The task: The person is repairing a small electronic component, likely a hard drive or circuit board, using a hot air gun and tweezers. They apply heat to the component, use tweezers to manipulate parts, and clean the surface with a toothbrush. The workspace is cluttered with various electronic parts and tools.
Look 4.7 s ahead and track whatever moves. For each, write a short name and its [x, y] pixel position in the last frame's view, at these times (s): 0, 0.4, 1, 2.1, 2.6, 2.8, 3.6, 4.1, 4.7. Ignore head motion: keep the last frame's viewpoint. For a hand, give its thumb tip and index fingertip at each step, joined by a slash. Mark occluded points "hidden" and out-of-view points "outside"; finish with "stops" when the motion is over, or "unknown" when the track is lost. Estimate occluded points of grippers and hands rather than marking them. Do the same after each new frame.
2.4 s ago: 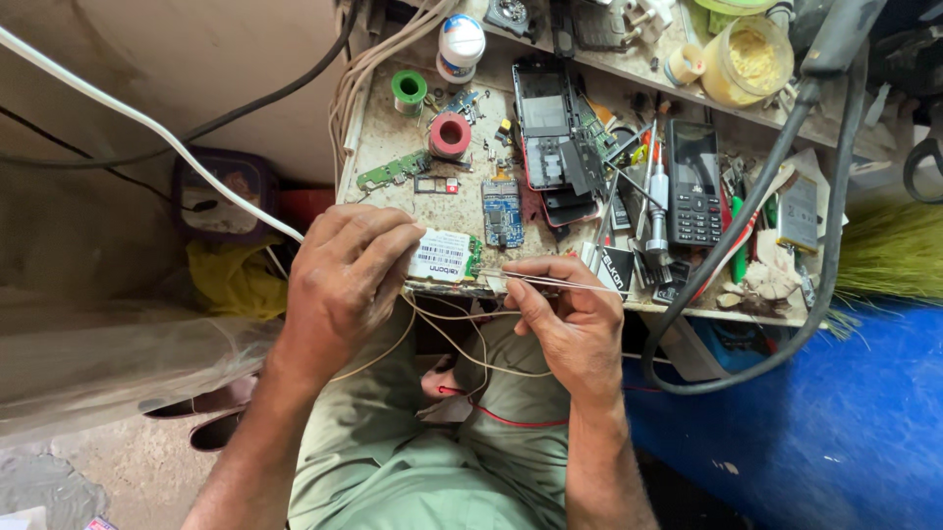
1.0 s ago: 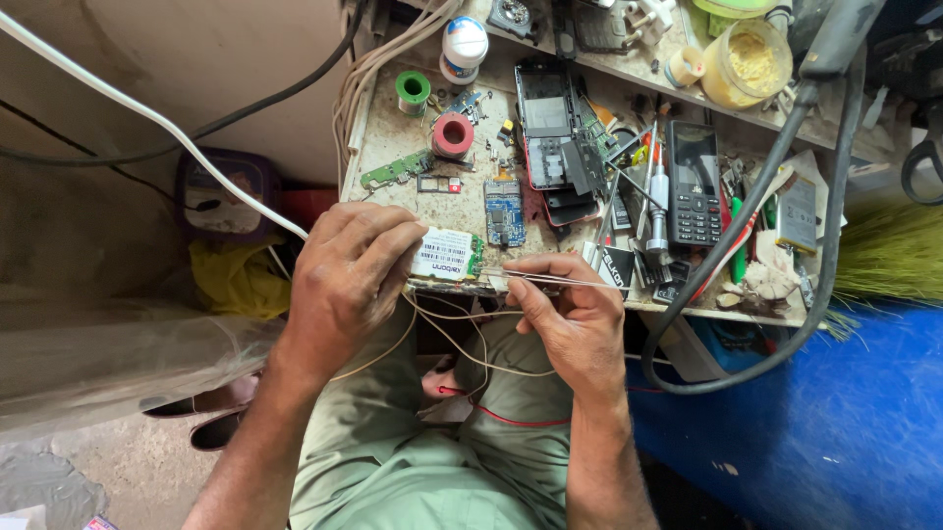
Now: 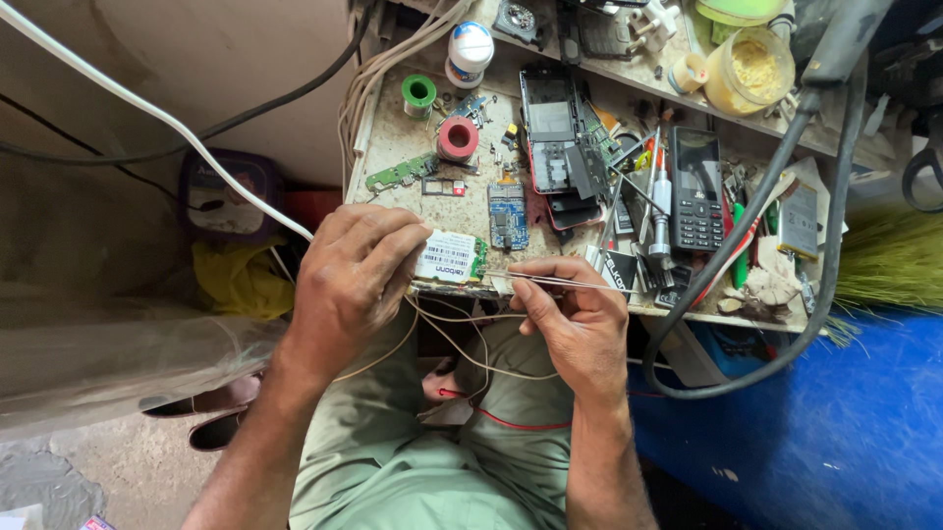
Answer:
second metal tweezers: [610, 222] [610, 222] [610, 222] hidden hidden hidden [379, 223] [418, 244] [424, 248]
left hand: [418, 255]/[421, 228] [417, 257]/[424, 230] [443, 299]/[465, 271] [608, 220]/[599, 223] [617, 223]/[592, 222] [661, 202]/[625, 180] [382, 231]/[381, 215] [428, 252]/[425, 236] [433, 257]/[435, 244]

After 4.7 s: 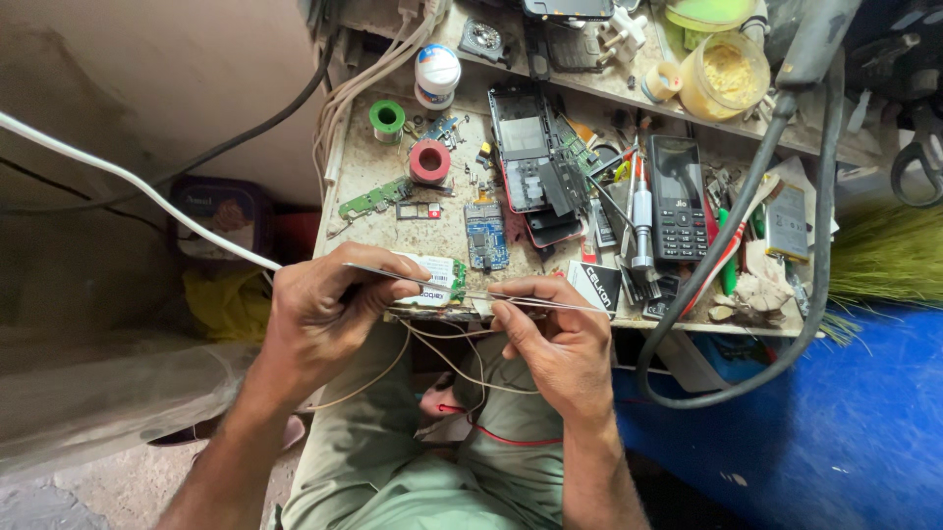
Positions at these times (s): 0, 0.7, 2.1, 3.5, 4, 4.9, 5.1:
straight metal tweezers: [542, 303] [546, 301] [544, 301] [533, 338] stops
second metal tweezers: [398, 275] [392, 272] [396, 278] [370, 273] stops
left hand: [408, 284]/[408, 271] [400, 279]/[394, 263] [404, 283]/[401, 271] [390, 284]/[374, 261] stops
right hand: [500, 308]/[501, 287] [504, 303]/[505, 290] [503, 303]/[504, 289] [486, 316]/[502, 307] stops

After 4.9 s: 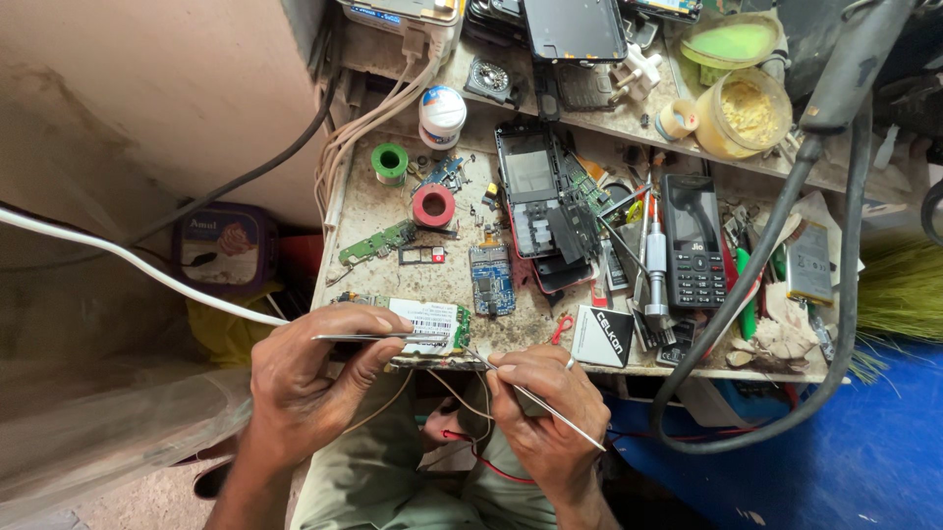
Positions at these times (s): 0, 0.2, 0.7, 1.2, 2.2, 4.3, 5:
straight metal tweezers: [539, 400] [538, 400] [539, 399] [540, 399] [545, 300] stops
second metal tweezers: [380, 337] [379, 338] [380, 338] [380, 336] [319, 415] hidden [374, 407]
left hand: [396, 345]/[382, 326] [396, 346]/[382, 328] [396, 345]/[382, 326] [396, 344]/[382, 326] [332, 424]/[316, 403] [363, 372]/[371, 370] [379, 364]/[391, 366]
right hand: [491, 373]/[507, 367] [491, 373]/[507, 367] [492, 371]/[508, 368] [493, 373]/[509, 367] [561, 357]/[576, 339] [911, 101]/[937, 103] [920, 105]/outside

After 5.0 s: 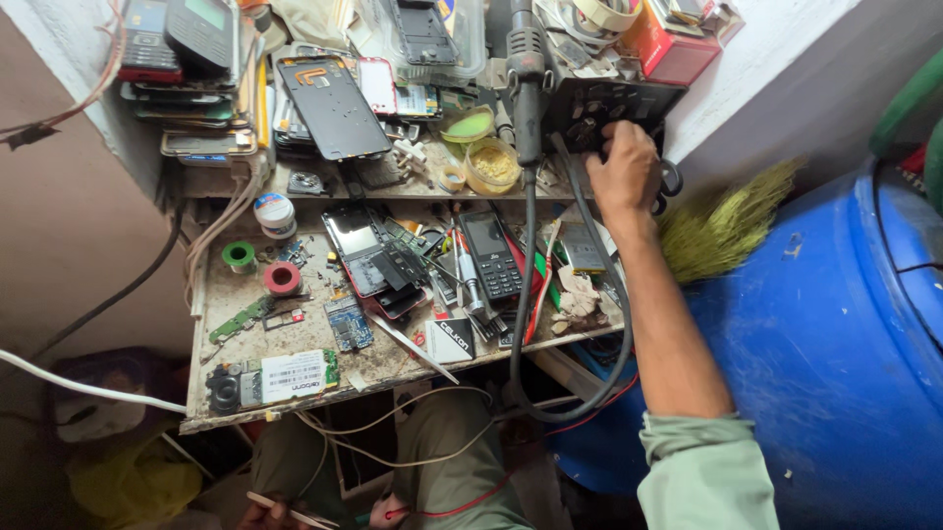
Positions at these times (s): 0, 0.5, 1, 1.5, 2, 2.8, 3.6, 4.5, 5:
second metal tweezers: [290, 512] [278, 507] [288, 512] [299, 519] [312, 526] [285, 514] stops
hot air gun with hose: [526, 74] [533, 37] [459, 371] [451, 385] [461, 340] [362, 302] [349, 300] [336, 297] [333, 295]
left hand: [287, 466]/[300, 465] [296, 523]/[317, 510] [479, 446]/[478, 406] [461, 444]/[480, 465] [298, 488]/[350, 471] [256, 489]/[301, 487] stops
right hand: [586, 152]/[606, 137] [529, 95]/[555, 79] [472, 445]/[512, 412] [498, 483]/[542, 435] [505, 323]/[519, 278] [348, 280]/[394, 255] [327, 286]/[373, 256] [312, 287]/[354, 255] [301, 289]/[343, 254]

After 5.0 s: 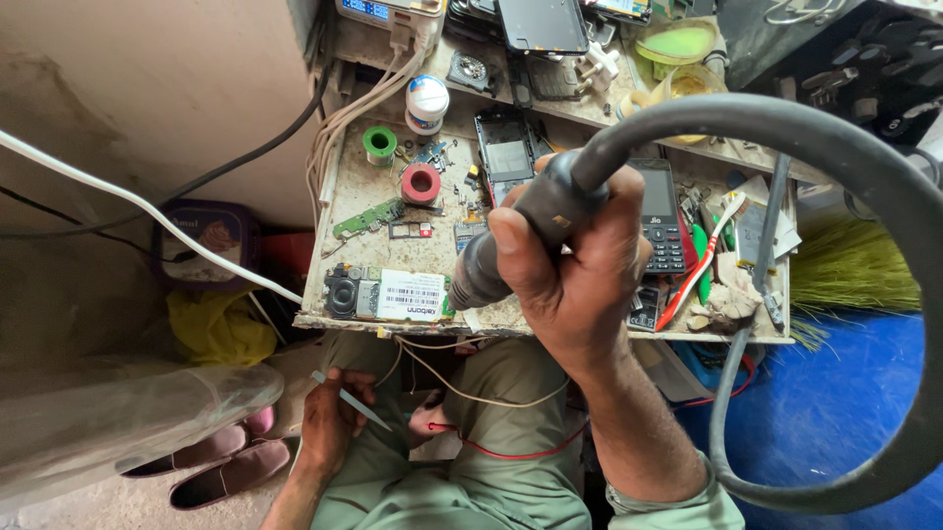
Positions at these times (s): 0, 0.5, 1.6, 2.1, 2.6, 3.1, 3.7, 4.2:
second metal tweezers: [352, 402] [337, 424] [345, 340] [375, 336] [382, 335] stops
left hand: [330, 371]/[369, 380] [301, 384]/[351, 396] [386, 341]/[372, 322] [409, 337]/[396, 318] [412, 336]/[401, 320] stops

